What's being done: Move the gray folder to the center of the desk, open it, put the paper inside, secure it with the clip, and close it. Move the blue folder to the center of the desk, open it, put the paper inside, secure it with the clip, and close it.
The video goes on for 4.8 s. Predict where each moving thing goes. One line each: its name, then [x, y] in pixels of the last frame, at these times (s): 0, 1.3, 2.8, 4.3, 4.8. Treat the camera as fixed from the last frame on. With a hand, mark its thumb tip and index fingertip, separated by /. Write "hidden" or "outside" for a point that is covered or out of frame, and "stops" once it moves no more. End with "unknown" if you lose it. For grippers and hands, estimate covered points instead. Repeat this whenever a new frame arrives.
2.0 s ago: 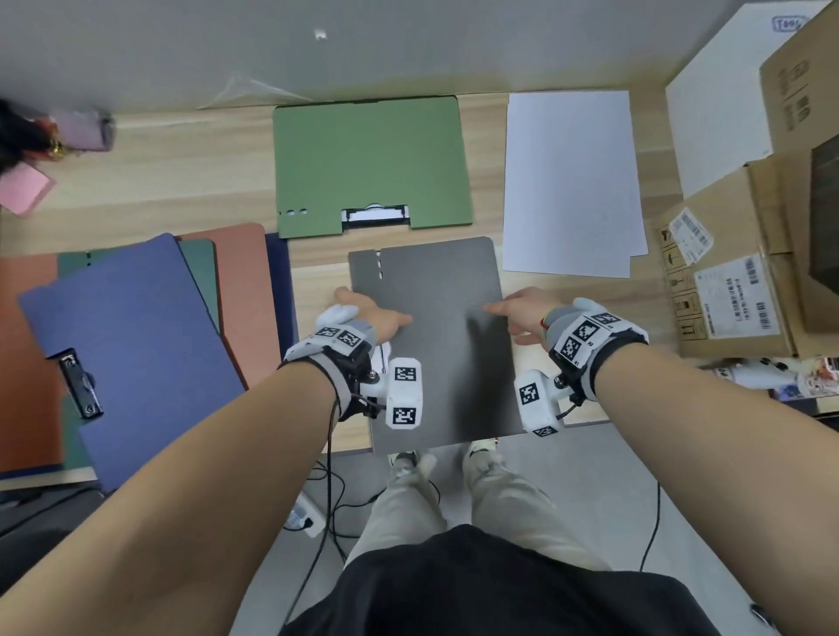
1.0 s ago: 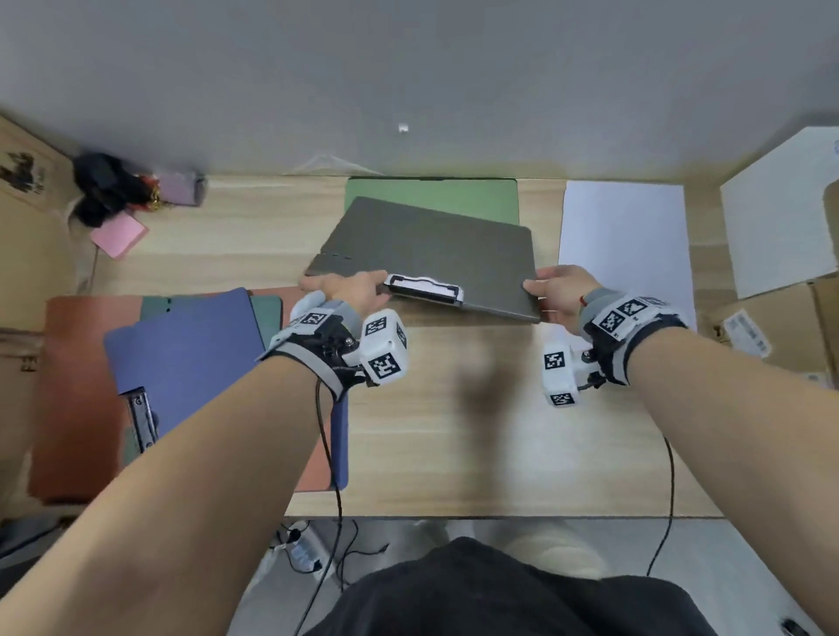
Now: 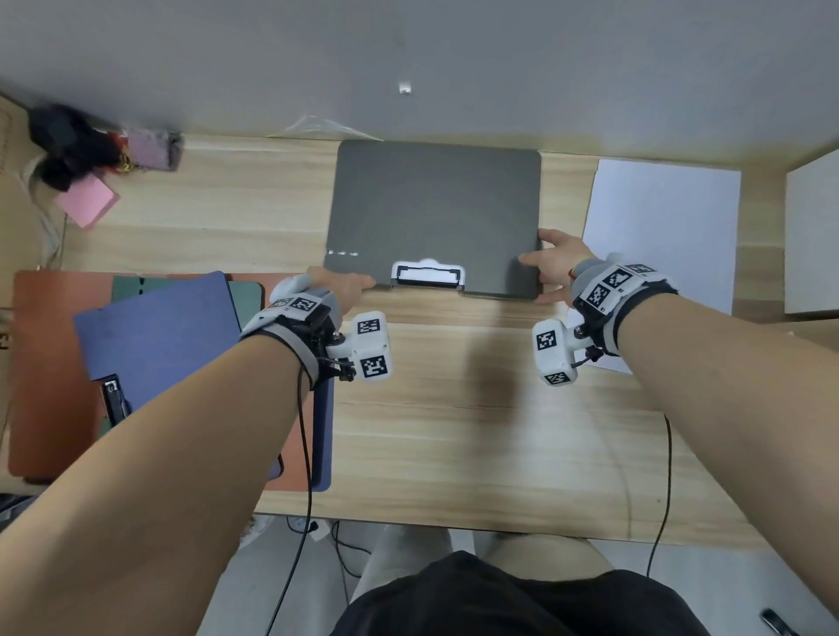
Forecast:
blue folder: [164, 338] [164, 338] [164, 338] [451, 423] [504, 436]
white sheet of paper: [662, 249] [635, 265] [455, 298] [541, 390] [581, 411]
left hand: [382, 277]/[351, 291] [636, 313]/[594, 303] [290, 321]/[291, 326] [387, 422]/[358, 386] [489, 439]/[488, 341]
right hand: [523, 259]/[538, 234] [662, 304]/[655, 283] [468, 297]/[476, 293] [564, 404]/[582, 406] [642, 431]/[646, 432]

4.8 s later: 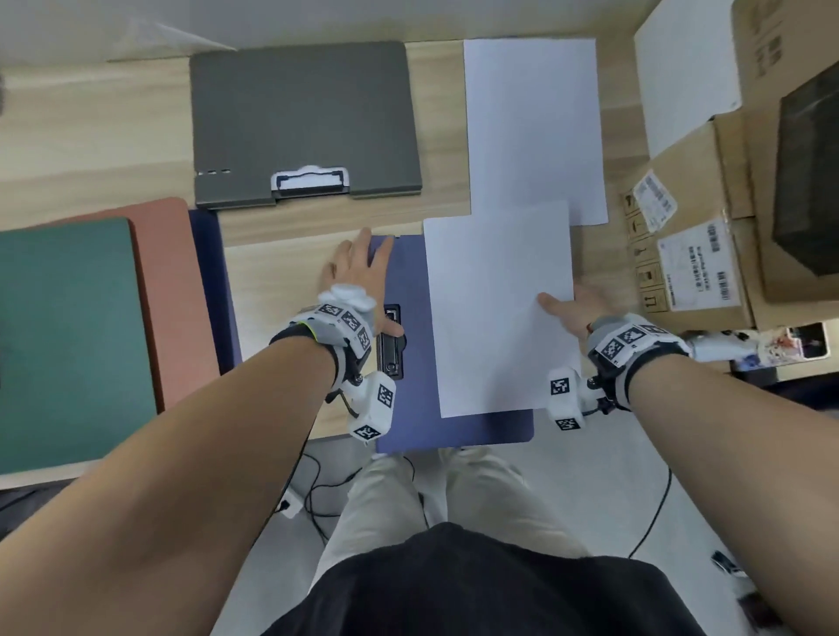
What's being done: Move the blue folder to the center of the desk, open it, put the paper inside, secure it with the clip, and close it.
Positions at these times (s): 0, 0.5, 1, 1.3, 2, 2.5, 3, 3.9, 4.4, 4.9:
blue folder: [430, 344] [414, 335] [415, 373] [440, 398] [404, 309] [330, 345] [332, 341] [326, 329] stops
white sheet of paper: [502, 309] [502, 297] [477, 262] [451, 251] [521, 263] [458, 268] [468, 262] [428, 310] [418, 310] [425, 309]
left hand: [403, 334]/[383, 238] [374, 311]/[360, 232] [383, 284]/[347, 229] [360, 230]/[367, 227] [324, 166]/[336, 143] [174, 204]/[223, 186] [276, 294]/[290, 276] [351, 326]/[333, 316] [339, 328]/[333, 313] [340, 328]/[334, 316]
right hand: [541, 293]/[549, 299] [536, 283]/[539, 285] [519, 245]/[511, 267] [496, 236]/[487, 250] [557, 252]/[563, 271] [496, 266]/[496, 268] [501, 252]/[502, 265] [466, 291]/[480, 295] [445, 282]/[470, 295] [454, 278]/[465, 296]

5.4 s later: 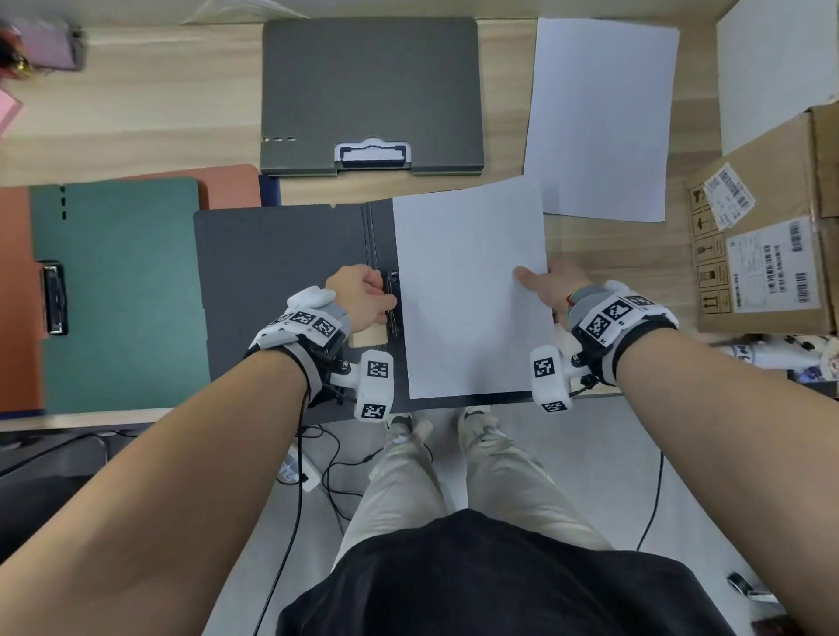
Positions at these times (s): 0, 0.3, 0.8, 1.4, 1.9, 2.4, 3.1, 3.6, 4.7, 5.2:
blue folder: [374, 307] [373, 307] [373, 307] [364, 303] [355, 306] [344, 306] [346, 310] [445, 302] [383, 103] [374, 93]
white sheet of paper: [472, 290] [461, 291] [456, 290] [446, 301] [436, 303] [436, 303] [436, 303] hidden hidden hidden
left hand: [393, 301]/[386, 287] [395, 300]/[385, 287] [398, 298]/[384, 286] [387, 299]/[372, 295] [371, 285]/[328, 265] [242, 270]/[162, 261] [338, 153]/[317, 201] [425, 265]/[360, 255] [308, 149]/[282, 146] [308, 150]/[283, 171]
right hand: [514, 264]/[527, 279] [501, 266]/[521, 290] [503, 267]/[527, 277] [503, 276]/[513, 283] [466, 251]/[478, 226] [408, 291]/[415, 253] [425, 233]/[430, 240] [523, 217]/[513, 243] [480, 136]/[480, 131] [454, 118]/[474, 105]

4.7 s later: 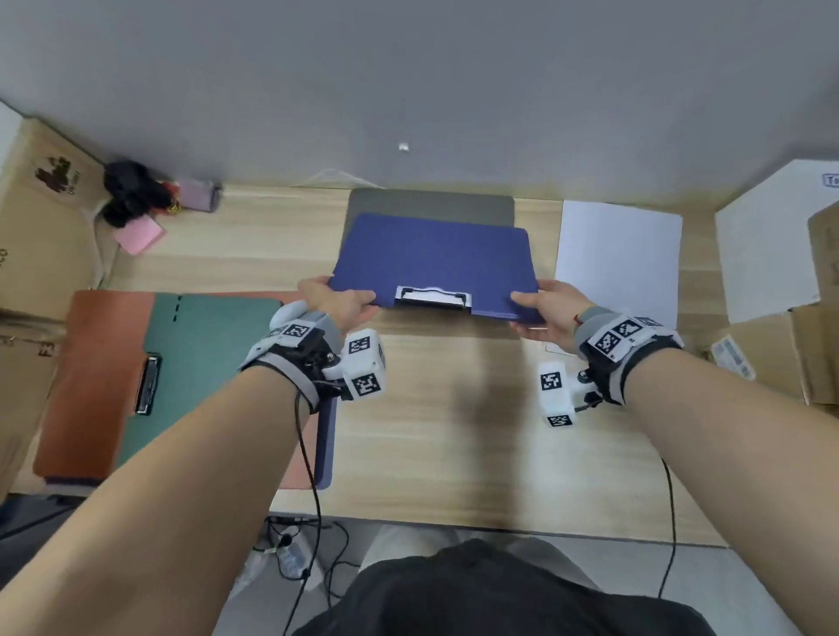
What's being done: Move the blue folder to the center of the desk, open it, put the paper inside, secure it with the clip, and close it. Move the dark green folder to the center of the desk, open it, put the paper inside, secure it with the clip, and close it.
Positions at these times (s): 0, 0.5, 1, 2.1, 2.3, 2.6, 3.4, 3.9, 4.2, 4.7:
blue folder: [435, 264] [428, 245] stops
dark green folder: [197, 357] [197, 357] [197, 357] [197, 357] [212, 367] [239, 374] [284, 384] [303, 390] [300, 389] [388, 371]
reddish-brown open folder: [98, 380] [98, 380] [98, 380] [98, 380] [98, 380] [98, 380] [187, 388] [175, 389] [159, 390] [192, 380]
left hand: [374, 296]/[353, 290] [371, 287]/[347, 296] [375, 280]/[353, 291] [310, 376]/[292, 389] [256, 388]/[202, 377] [215, 399]/[133, 384] [232, 367]/[192, 401] [261, 375]/[239, 387] [248, 375]/[224, 383] [348, 368]/[326, 355]
right hand: [510, 301]/[510, 293] [490, 276]/[507, 264] [495, 278]/[513, 265] [463, 339]/[464, 337] [402, 343]/[406, 344] [292, 363]/[297, 363] [307, 376]/[318, 379] [389, 378]/[405, 370] [361, 382]/[379, 373] [424, 366]/[431, 354]

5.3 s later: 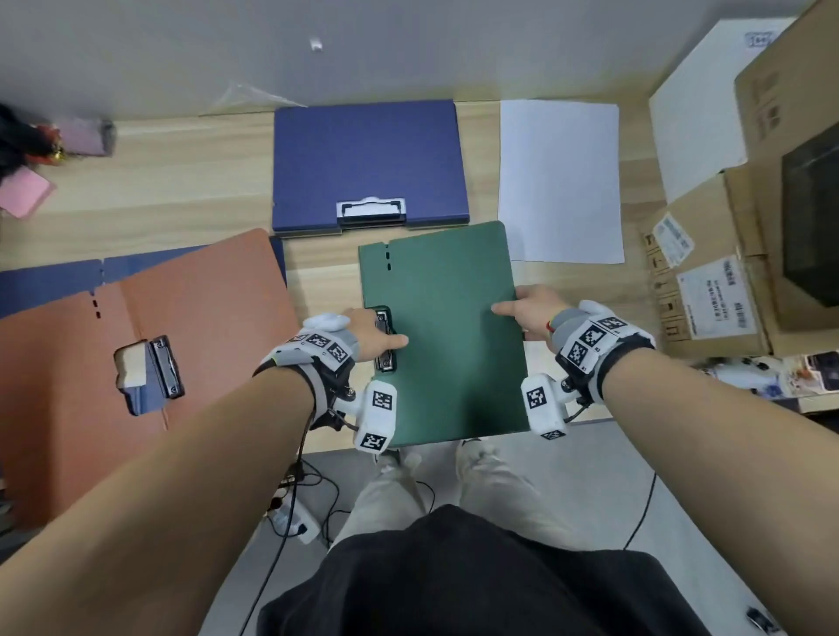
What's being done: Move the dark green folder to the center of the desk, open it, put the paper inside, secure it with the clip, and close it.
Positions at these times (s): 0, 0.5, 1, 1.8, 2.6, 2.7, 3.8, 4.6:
dark green folder: [446, 334] [402, 347] [364, 349] [363, 358] [363, 358] [363, 358] [363, 358] [360, 347]
white sheet of paper: [560, 180] [560, 180] [560, 180] [560, 180] [564, 174] [566, 175] [503, 183] [458, 329]
left hand: [416, 337]/[380, 336] [347, 224]/[324, 202] [258, 327]/[252, 288] [505, 230]/[497, 217] [542, 214]/[532, 195] [531, 215]/[533, 192] [443, 237]/[442, 228] [395, 334]/[361, 323]
right hand: [490, 307]/[493, 305] [390, 251]/[376, 277] [423, 314]/[428, 311] [564, 216]/[569, 209] [570, 226]/[571, 220] [571, 227]/[572, 219] [547, 176]/[545, 174] [489, 306]/[498, 307]

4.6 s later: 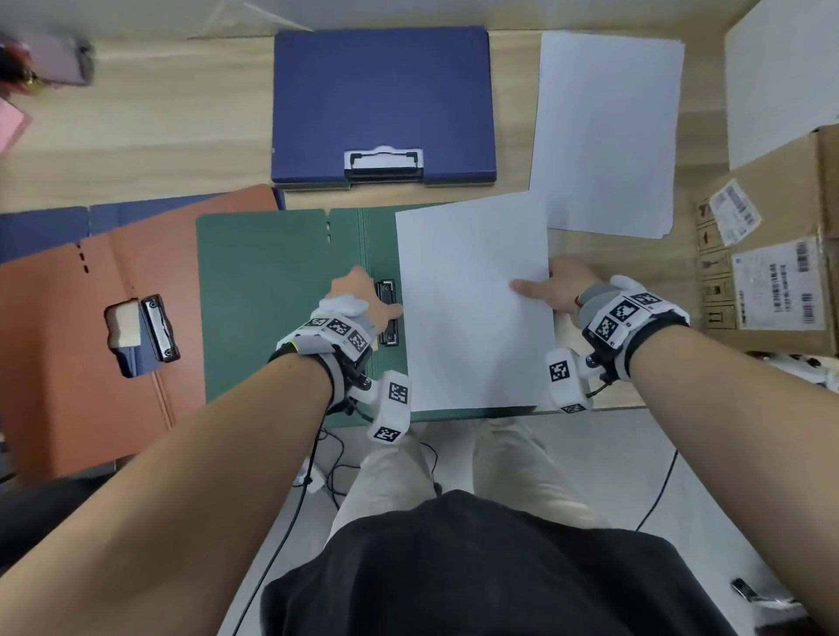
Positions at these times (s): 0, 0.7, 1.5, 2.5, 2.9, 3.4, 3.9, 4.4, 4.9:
dark green folder: [367, 315] [369, 316] [366, 314] [368, 316] [381, 314] [375, 315] [377, 316] [428, 303] [453, 316]
white sheet of paper: [475, 303] [467, 308] [452, 304] [453, 309] [453, 309] [453, 309] [453, 309] [453, 309] hidden
left hand: [405, 306]/[369, 291] [383, 308]/[376, 293] [391, 304]/[380, 297] [396, 297]/[370, 293] [289, 302]/[192, 280] [252, 260]/[201, 296] [225, 248]/[204, 280] [370, 172]/[363, 210] [415, 260]/[352, 224]
right hand: [511, 280]/[520, 280] [502, 281]/[523, 282] [489, 278]/[522, 274] [522, 286]/[532, 282] [401, 270]/[421, 260] [388, 280]/[418, 262] [397, 288]/[417, 257] [476, 138]/[446, 211] [519, 279]/[529, 290]

